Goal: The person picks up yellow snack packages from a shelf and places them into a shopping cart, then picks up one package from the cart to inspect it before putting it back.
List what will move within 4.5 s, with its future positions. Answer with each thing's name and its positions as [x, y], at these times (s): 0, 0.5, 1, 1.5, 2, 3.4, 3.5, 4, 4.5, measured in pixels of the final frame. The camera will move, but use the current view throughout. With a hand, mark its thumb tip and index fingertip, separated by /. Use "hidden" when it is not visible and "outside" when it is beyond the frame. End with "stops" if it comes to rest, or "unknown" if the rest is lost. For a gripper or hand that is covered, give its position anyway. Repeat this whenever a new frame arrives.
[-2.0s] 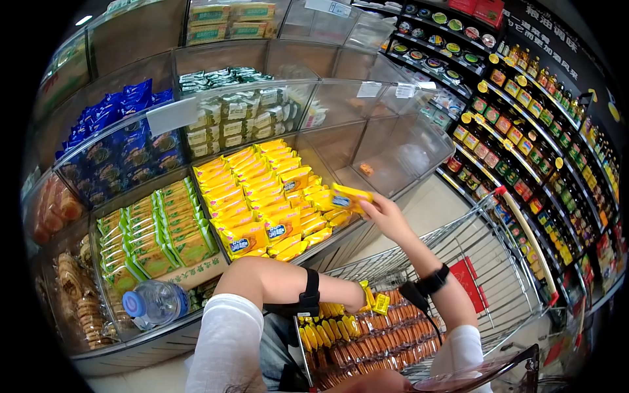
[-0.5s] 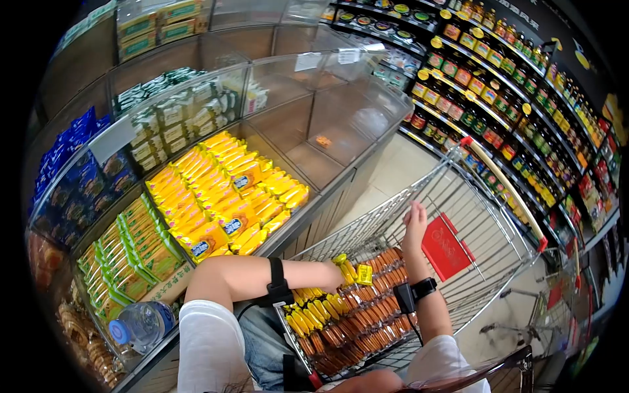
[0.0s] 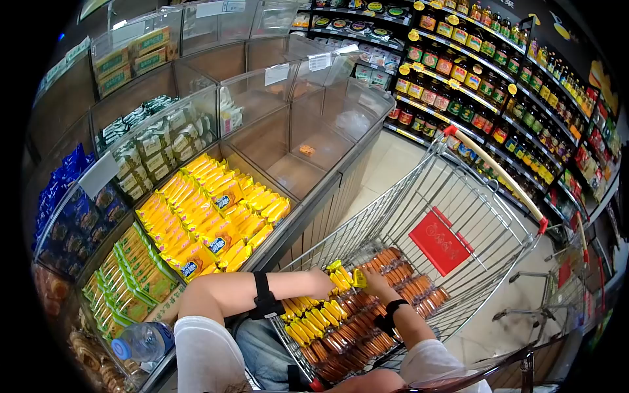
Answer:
yellow snack package: [360, 278] [359, 272] [374, 260] [376, 258] [376, 263] [375, 262] [374, 265] [373, 273] [371, 279]
left hand: [326, 300]/[324, 286] [342, 288]/[357, 259] [362, 260]/[360, 259] [359, 258]/[359, 257] [362, 266]/[358, 261] [363, 270]/[361, 257] [363, 274]/[363, 260] [362, 283]/[366, 268] [363, 288]/[367, 276]
right hand: [361, 289]/[361, 265] [365, 276]/[367, 271] [383, 258]/[378, 255] [389, 258]/[385, 248] [391, 263]/[388, 244] [392, 256]/[387, 248] [390, 258]/[385, 251] [388, 265]/[381, 254] [387, 270]/[375, 256]

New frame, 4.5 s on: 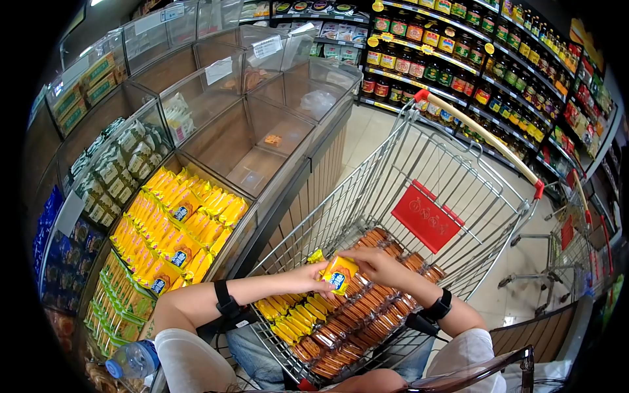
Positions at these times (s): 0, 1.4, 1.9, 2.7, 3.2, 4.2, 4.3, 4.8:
yellow snack package: [339, 275] [339, 282] [338, 284] [338, 286] [338, 288] stops
left hand: [334, 283]/[341, 269] [334, 290]/[342, 278] [332, 292]/[341, 279] [331, 294]/[338, 281] [332, 297]/[338, 286] stops
right hand: [360, 262]/[342, 248] [360, 270]/[339, 254] [359, 273]/[337, 256] [361, 276]/[337, 258] [358, 280]/[337, 259] [357, 279]/[338, 264] [357, 280]/[338, 264] unknown

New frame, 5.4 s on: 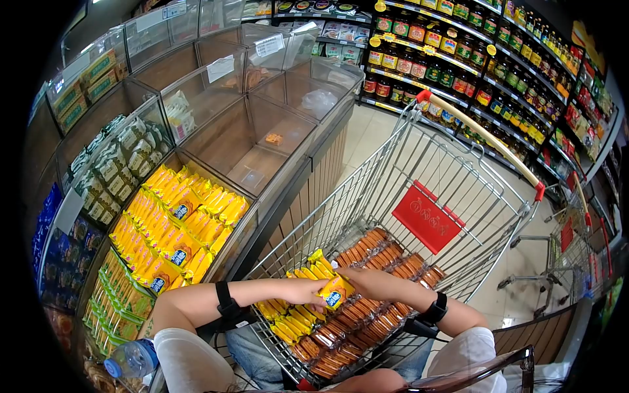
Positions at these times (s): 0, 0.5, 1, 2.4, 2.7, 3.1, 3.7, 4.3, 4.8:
yellow snack package: [336, 293] [336, 293] [336, 293] [215, 196] [191, 202] stops
left hand: [328, 300]/[336, 290] [327, 300]/[335, 291] [328, 301]/[335, 292] [306, 304]/[310, 288] [302, 293]/[308, 280] [302, 294]/[307, 282] [298, 292]/[299, 281] [301, 293]/[301, 281] [296, 289]/[297, 276]
right hand: [355, 283]/[338, 268] [353, 283]/[337, 268] [353, 284]/[337, 268] [237, 196]/[238, 182] [196, 195]/[200, 182] [194, 209]/[197, 191] [332, 172]/[330, 165] [330, 274]/[322, 256] [329, 270]/[323, 256]

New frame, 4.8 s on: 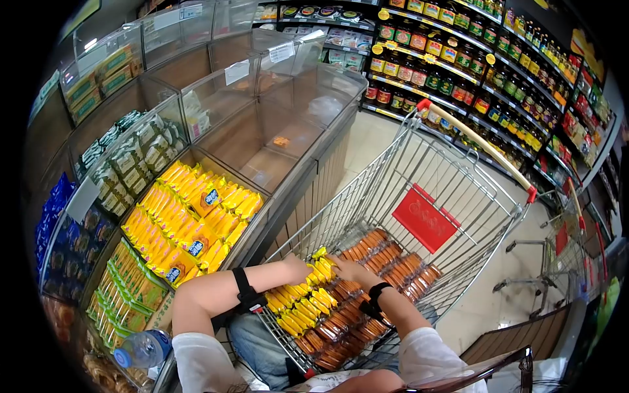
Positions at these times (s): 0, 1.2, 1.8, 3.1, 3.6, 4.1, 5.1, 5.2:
yellow snack package: [323, 268] [342, 263] [345, 253] [340, 259] [342, 261] [340, 263] [346, 238] [347, 233]
left hand: [303, 283]/[304, 271] [330, 269]/[339, 242] [340, 260]/[337, 259] [326, 232]/[330, 253] [332, 239]/[329, 241] [318, 239]/[314, 225] [327, 242]/[325, 214] [333, 249]/[333, 216]
right hand: [333, 267]/[328, 254] [355, 255]/[344, 252] [361, 260]/[356, 244] [355, 266]/[359, 265] [354, 268]/[359, 267] [355, 267]/[359, 266] [362, 243]/[357, 245] [362, 243]/[357, 245]

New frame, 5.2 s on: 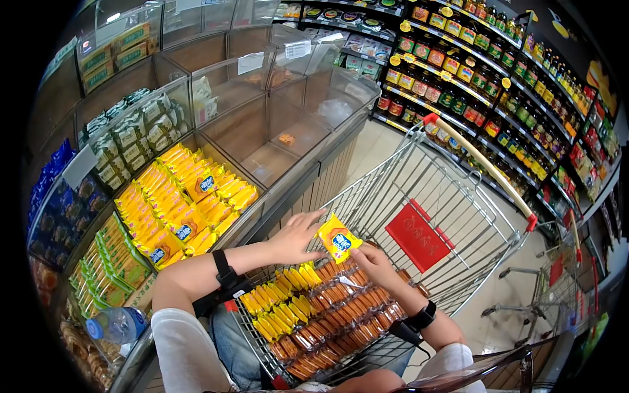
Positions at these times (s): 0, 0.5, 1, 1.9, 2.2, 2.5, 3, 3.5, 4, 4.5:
yellow snack package: [338, 239] [333, 242] [332, 257] [225, 120] [182, 138] [180, 141] [176, 142] [184, 145] [191, 145] [191, 145]
left hand: [322, 253]/[326, 219] [326, 237]/[325, 230] [327, 262]/[324, 254] [332, 256]/[335, 239] [334, 261]/[341, 247] [330, 267]/[338, 255] [329, 270]/[336, 259] [327, 271]/[334, 262] [295, 281]/[297, 276] [291, 278]/[293, 268]
right hand: [353, 251]/[347, 252] [345, 259]/[348, 261] [332, 269]/[331, 248] [236, 116]/[232, 107] [190, 130]/[185, 127] [188, 129]/[183, 129] [183, 133]/[178, 131] [191, 138]/[186, 136] [282, 178]/[276, 169] [314, 281]/[312, 264]

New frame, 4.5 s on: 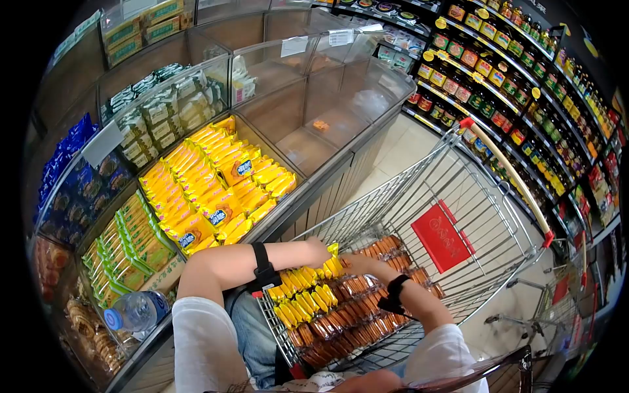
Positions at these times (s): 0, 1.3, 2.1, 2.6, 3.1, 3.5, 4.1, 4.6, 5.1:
yellow snack package: [333, 264] [370, 240] [371, 234] [371, 241] [372, 245] [372, 247] stops
left hand: [319, 268]/[321, 257] [362, 249]/[370, 220] [364, 246]/[364, 230] [366, 248]/[365, 252] [366, 251]/[361, 262] [367, 254]/[359, 264] [367, 259]/[357, 273] [369, 255]/[363, 271] [366, 261]/[361, 273]
right hand: [339, 272]/[338, 254] [389, 238]/[386, 224] [391, 231]/[381, 230] [393, 230]/[381, 229] [392, 236]/[390, 236] [392, 239]/[393, 237] [392, 243]/[392, 241] [399, 233]/[397, 241] [397, 231]/[386, 238]

